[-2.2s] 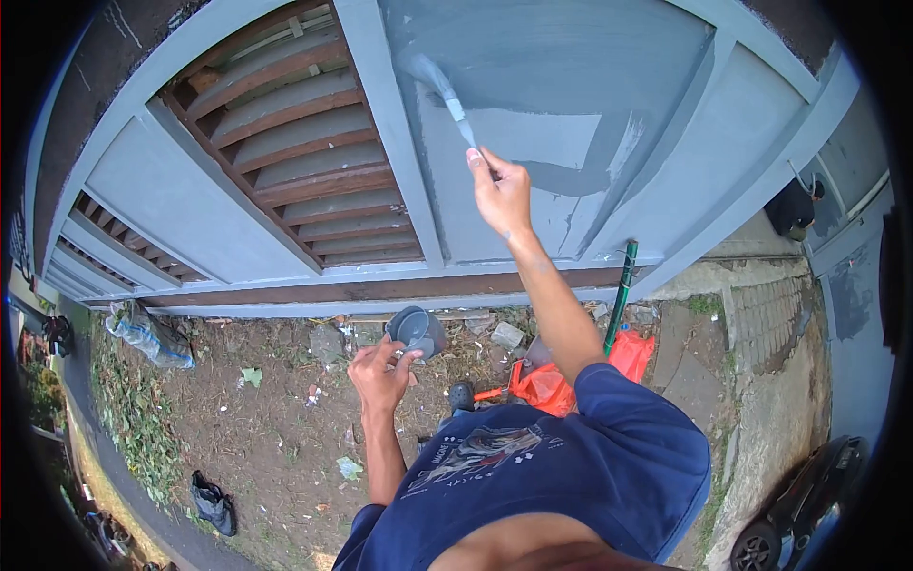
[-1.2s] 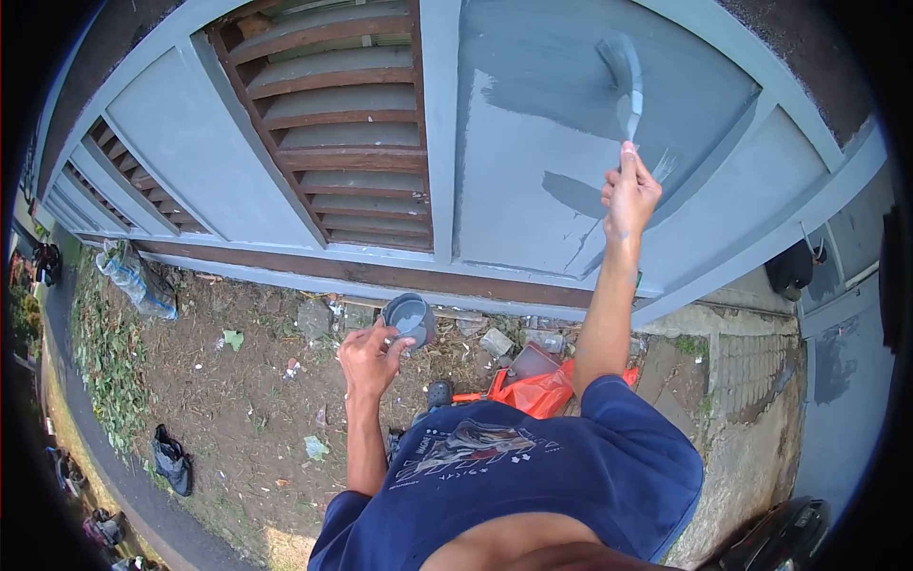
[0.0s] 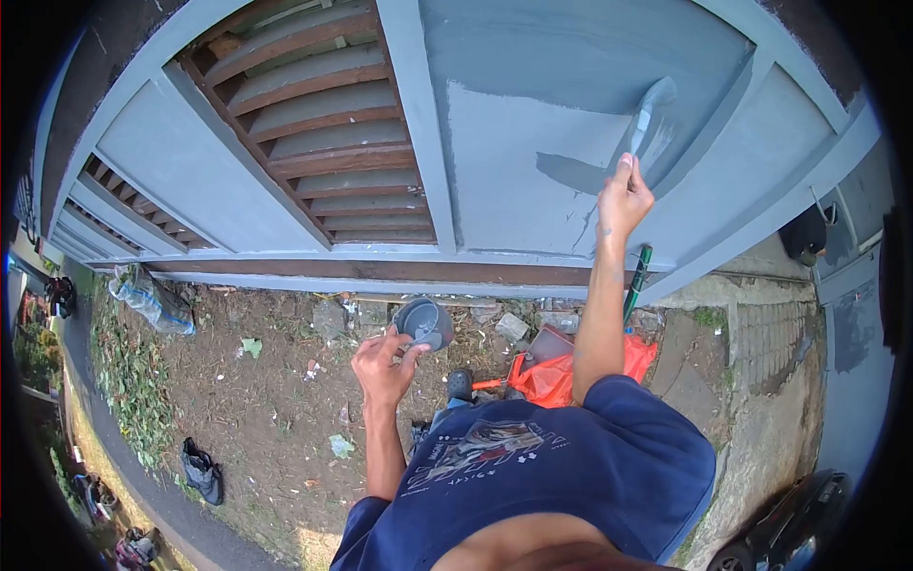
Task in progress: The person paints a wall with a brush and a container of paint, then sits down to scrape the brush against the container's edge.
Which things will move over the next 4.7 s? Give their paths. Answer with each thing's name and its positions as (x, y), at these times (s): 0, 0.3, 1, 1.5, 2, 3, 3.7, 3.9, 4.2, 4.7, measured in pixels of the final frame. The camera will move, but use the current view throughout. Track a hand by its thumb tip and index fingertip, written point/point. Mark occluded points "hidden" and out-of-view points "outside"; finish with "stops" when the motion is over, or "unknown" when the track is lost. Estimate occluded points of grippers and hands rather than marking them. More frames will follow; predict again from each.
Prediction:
paint brush: (643, 121) (456, 127) (536, 137) (692, 167) (519, 138) (610, 155) (494, 144) (630, 151) (607, 176) (611, 181)
small grey paint container: (424, 325) (418, 331) (436, 327) (456, 316) (449, 321) (437, 320) (415, 326) (410, 324) (419, 323) (434, 323)
left hand: (423, 347)/(406, 339) (420, 352)/(403, 348) (433, 348)/(418, 341) (449, 334)/(436, 326) (445, 341)/(431, 334) (432, 341)/(417, 334) (414, 349)/(398, 343) (407, 346)/(393, 341) (413, 345)/(399, 339) (427, 341)/(413, 335)
right hand: (624, 157)/(627, 155) (471, 172)/(481, 164) (536, 184)/(540, 175) (679, 202)/(679, 203) (533, 183)/(536, 174) (604, 196)/(609, 190) (497, 189)/(502, 180) (615, 193)/(618, 188) (591, 207)/(595, 205) (607, 216)/(614, 210)

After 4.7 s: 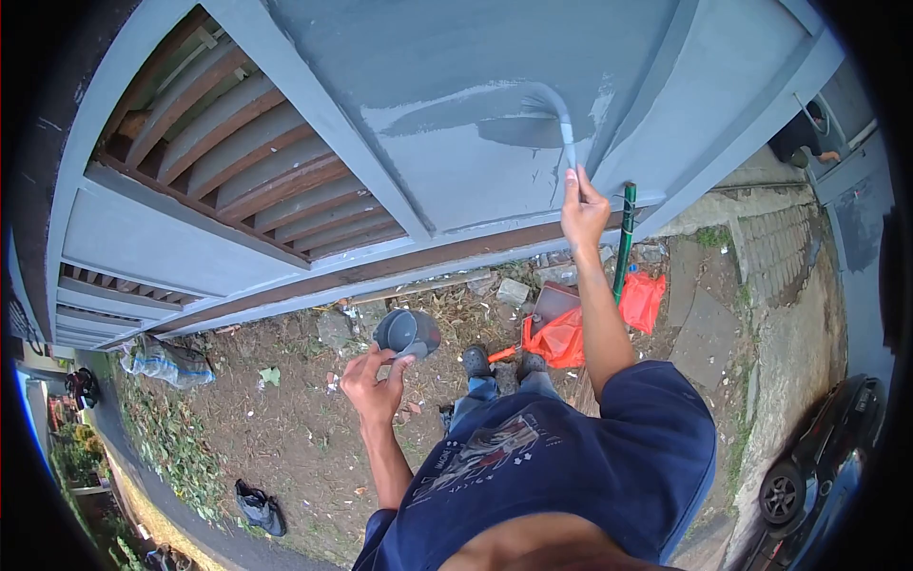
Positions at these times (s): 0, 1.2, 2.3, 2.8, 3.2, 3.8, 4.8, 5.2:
paint brush: (566, 131) (504, 206) (582, 231) (511, 242) (573, 230) (575, 225) (575, 218) (506, 228)
small grey paint container: (408, 335) (439, 319) (484, 336) (484, 340) (483, 343) (479, 342) (446, 336) (455, 328)
left hand: (406, 355)/(390, 354) (435, 342)/(421, 338) (485, 352)/(474, 351) (485, 358)/(473, 356) (482, 361)/(471, 360) (478, 359)/(468, 359) (445, 354)/(435, 354) (454, 346)/(442, 347)
right hand: (571, 172)/(577, 163) (515, 233)/(521, 226) (582, 249)/(581, 249) (522, 262)/(525, 254) (577, 248)/(583, 241) (580, 241)/(587, 234) (573, 242)/(579, 240) (518, 254)/(523, 243)

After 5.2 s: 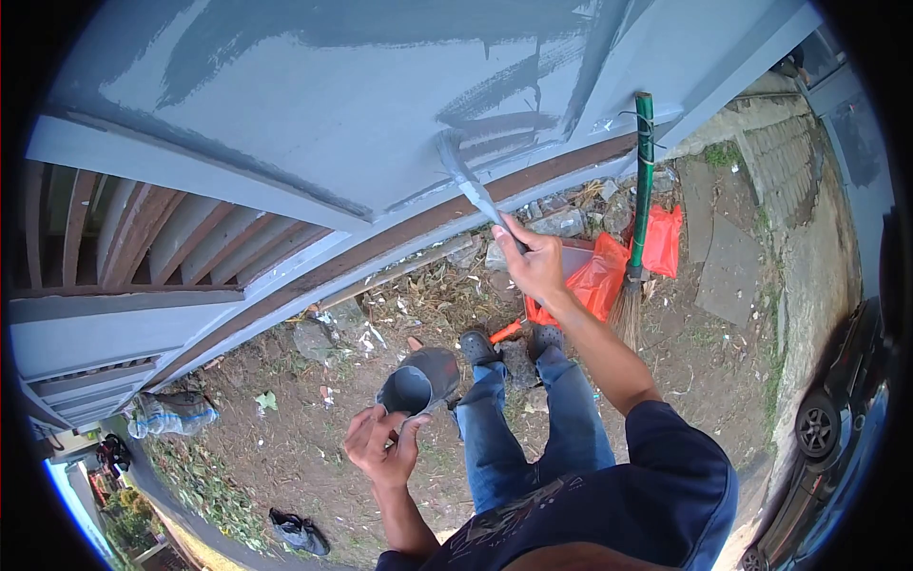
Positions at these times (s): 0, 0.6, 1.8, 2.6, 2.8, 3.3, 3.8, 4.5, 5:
paint brush: (472, 188) (392, 235) outside outside outside (144, 66) outside outside outside
small grey paint container: (418, 383) (429, 393) (232, 466) (242, 476) (241, 478) (226, 481) (225, 481) (228, 480) (246, 475)
left hand: (422, 412)/(403, 420) (432, 425)/(408, 430) (251, 490)/(224, 488) (259, 497)/(235, 499) (256, 498)/(231, 498) (241, 500)/(221, 503) (243, 500)/(223, 501) (246, 498)/(225, 501) (267, 497)/(239, 496)
right hand: (501, 229)/(506, 209) (441, 269)/(439, 246) outside (629, 15)/(640, 22) outside/(696, 2) (183, 155)/(240, 92) (194, 116)/(252, 64) (398, 55)/(427, 47) outside

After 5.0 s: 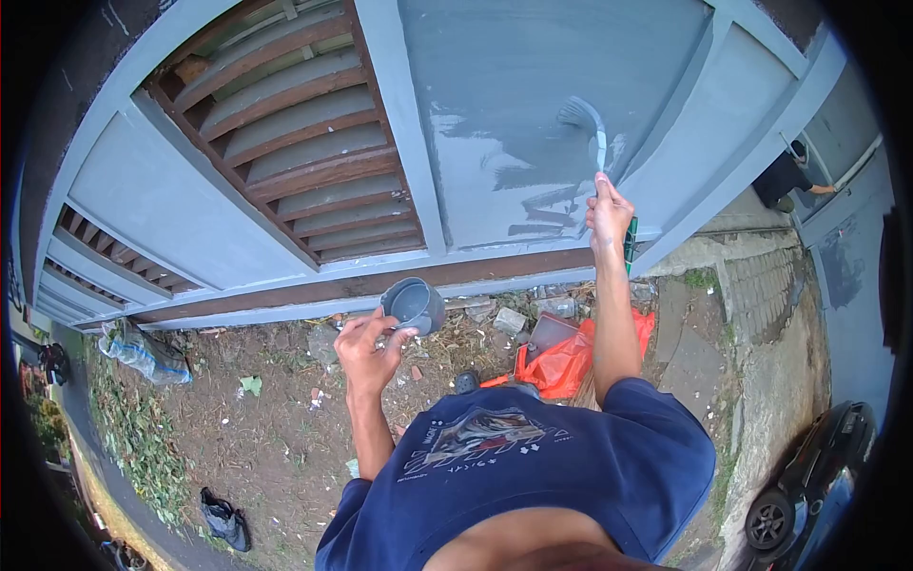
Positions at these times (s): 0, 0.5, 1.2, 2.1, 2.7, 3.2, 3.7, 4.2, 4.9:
paint brush: (601, 138) (450, 149) (549, 145) (540, 144) (495, 203) (481, 73) (481, 180) (467, 164) (618, 164)
small grey paint container: (412, 307) (458, 304) (465, 304) (425, 331) (436, 327) (451, 322) (438, 320) (440, 313) (433, 311)
left hand: (408, 330)/(392, 322) (453, 329)/(437, 319) (464, 330)/(449, 323) (427, 355)/(413, 349) (438, 348)/(422, 343) (452, 344)/(438, 338) (443, 342)/(427, 337) (445, 333)/(427, 328) (434, 333)/(419, 328)
right hand: (600, 174)/(597, 172) (464, 189)/(472, 183) (550, 184)/(554, 178) (535, 182)/(539, 178) (509, 221)/(508, 221) (507, 117)/(504, 111) (498, 200)/(498, 198) (493, 196)/(498, 187) (605, 200)/(608, 196)

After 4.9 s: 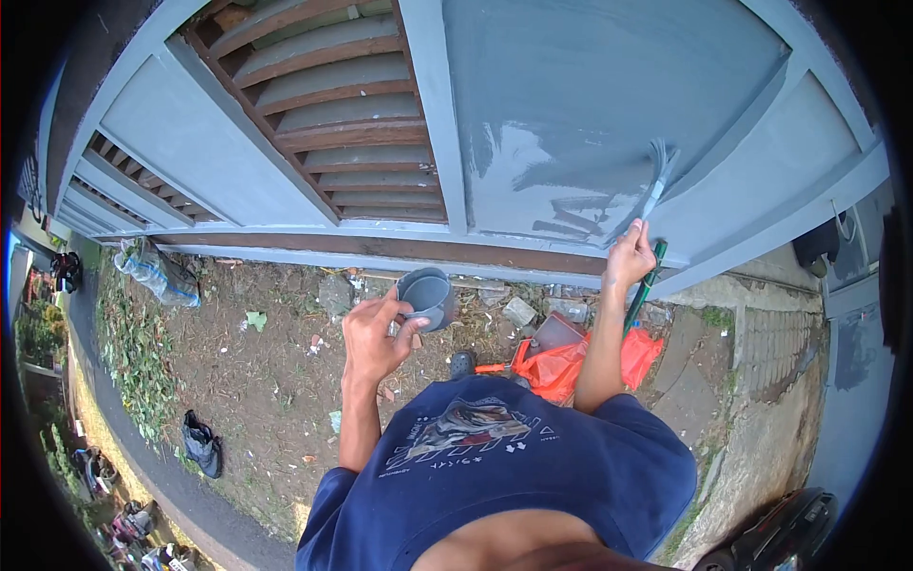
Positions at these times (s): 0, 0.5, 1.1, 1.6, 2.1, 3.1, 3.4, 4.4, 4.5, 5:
paint brush: (656, 187) (545, 174) (471, 157) (654, 180) (547, 174) (633, 174) (512, 155) (481, 181) (527, 180) (603, 194)
small grey paint container: (425, 298) (396, 308) (424, 298) (437, 297) (416, 322) (408, 339) (398, 349) (465, 312) (470, 308) (491, 303)
left hand: (421, 320)/(406, 312) (392, 328)/(377, 320) (421, 321)/(406, 313) (434, 319)/(419, 309) (413, 344)/(399, 336) (408, 363)/(393, 356) (399, 369)/(383, 365) (460, 338)/(444, 331) (463, 332)/(447, 324) (482, 325)/(469, 313)
right hand: (634, 221)/(639, 217) (538, 218)/(545, 211) (474, 202)/(483, 193) (634, 214)/(637, 212) (545, 216)/(554, 209) (622, 211)/(628, 209) (500, 193)/(509, 187) (503, 217)/(510, 211) (536, 219)/(541, 214) (597, 227)/(602, 226)

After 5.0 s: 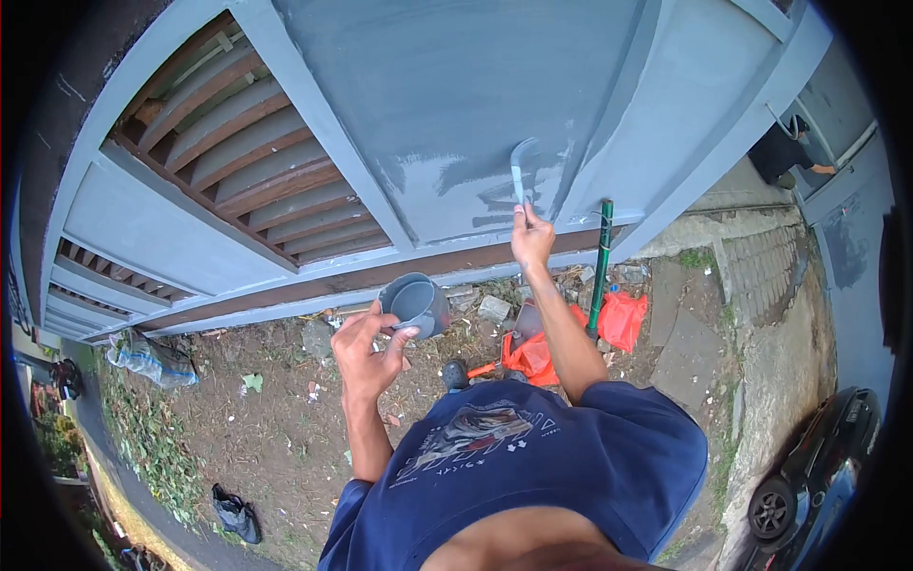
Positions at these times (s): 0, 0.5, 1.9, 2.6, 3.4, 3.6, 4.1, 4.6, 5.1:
paint brush: (516, 174) (569, 159) (507, 166) (580, 166) (574, 173) (523, 181) (477, 277) (476, 287) (515, 289)
small grey paint container: (414, 307) (418, 293) (436, 305) (384, 324) (355, 327) (365, 316) (415, 290) (470, 302) (475, 304)
left hand: (412, 329)/(395, 321) (413, 314)/(398, 306) (432, 326)/(417, 317) (384, 344)/(367, 339) (354, 345)/(340, 339) (363, 335)/(349, 328) (404, 311)/(397, 295) (449, 319)/(449, 304) (463, 324)/(458, 306)
right hand: (518, 207)/(526, 204) (573, 189)/(579, 186) (513, 203)/(520, 198) (570, 199)/(578, 197) (562, 204)/(569, 201) (519, 217)/(524, 211) (535, 304)/(527, 270) (516, 290)/(518, 278) (570, 295)/(577, 276)

